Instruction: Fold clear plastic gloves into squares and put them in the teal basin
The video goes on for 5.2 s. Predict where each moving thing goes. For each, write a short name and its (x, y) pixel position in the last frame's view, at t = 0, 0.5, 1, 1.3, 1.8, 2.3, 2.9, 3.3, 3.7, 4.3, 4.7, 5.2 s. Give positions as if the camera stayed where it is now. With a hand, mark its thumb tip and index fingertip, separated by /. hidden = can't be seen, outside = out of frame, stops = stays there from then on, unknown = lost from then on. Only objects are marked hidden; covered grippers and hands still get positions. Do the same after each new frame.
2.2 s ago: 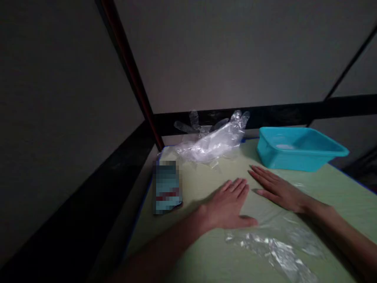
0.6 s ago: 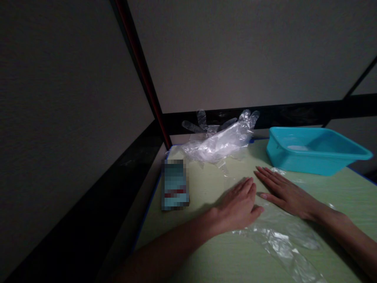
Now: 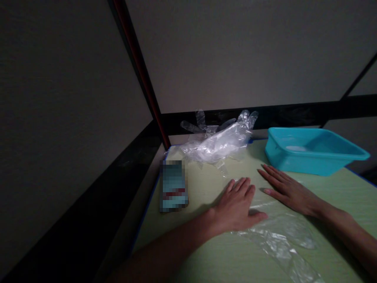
clear plastic glove: (271, 219) (271, 219) (272, 219) (273, 219) (272, 218) (272, 218) (270, 216) (266, 212) (258, 201) (259, 199) stops
right hand: (264, 191)/(260, 170) (265, 191)/(259, 170) (265, 192)/(259, 170) (265, 192)/(260, 171) (265, 191)/(260, 171) (265, 192)/(260, 171) (267, 192)/(259, 170) (267, 189)/(259, 169) (271, 192)/(274, 194) (275, 193)/(281, 198) (277, 202)/(284, 200) (277, 193)/(283, 200)

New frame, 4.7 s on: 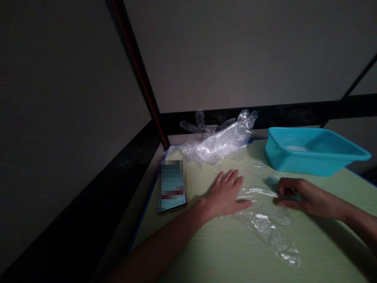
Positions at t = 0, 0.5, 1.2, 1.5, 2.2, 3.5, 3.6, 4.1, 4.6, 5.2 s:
right hand: (276, 202)/(284, 200) (277, 194)/(283, 200) (283, 187)/(278, 175) (291, 186)/(289, 176) (305, 176)/(299, 175) (279, 201)/(271, 192) (279, 201)/(271, 190) (296, 207)/(281, 192) (316, 207)/(295, 195) (258, 229)/(258, 194)

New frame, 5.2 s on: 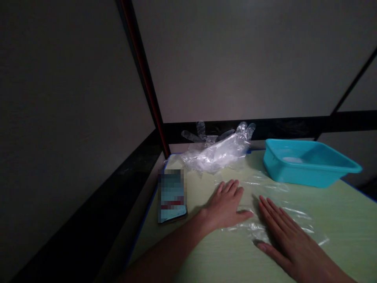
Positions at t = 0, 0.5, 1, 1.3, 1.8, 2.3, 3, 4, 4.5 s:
left hand: (255, 216)/(244, 190) (257, 219)/(244, 187) (248, 194)/(240, 176) (293, 238)/(276, 203) (261, 221)/(249, 196) (254, 220)/(241, 192) unknown
right hand: (261, 243)/(259, 205) (266, 254)/(267, 213) (268, 256)/(271, 215) (269, 254)/(272, 218) (268, 254)/(269, 215) (268, 253)/(265, 213) (292, 231)/(290, 200) (291, 223)/(282, 200) (287, 224)/(283, 201)

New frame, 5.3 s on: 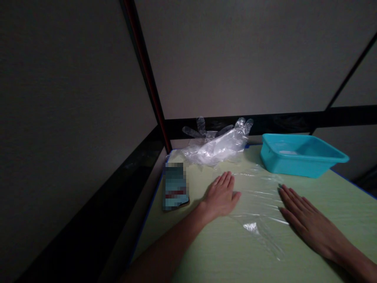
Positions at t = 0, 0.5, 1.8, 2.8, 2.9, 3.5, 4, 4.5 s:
clear plastic glove: (253, 197) (254, 197) (257, 199) (262, 201) stops
right hand: (282, 213)/(279, 191) (282, 214)/(279, 190) (282, 211)/(277, 190) (283, 218)/(279, 191) (276, 229)/(272, 198) (279, 244)/(275, 208) (278, 243)/(269, 212) (276, 246)/(271, 209)

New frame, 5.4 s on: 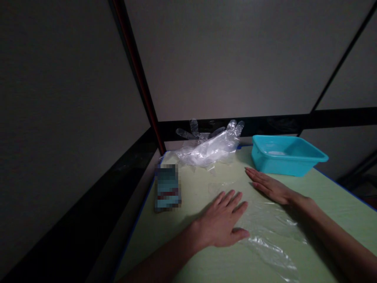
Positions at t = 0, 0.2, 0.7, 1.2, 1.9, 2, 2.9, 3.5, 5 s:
left hand: (251, 236)/(249, 204) (251, 237)/(249, 204) (266, 195)/(257, 176) (264, 196)/(248, 178) (227, 195)/(219, 178) (222, 193)/(214, 178) (258, 196)/(245, 179) (237, 200)/(231, 181) unknown

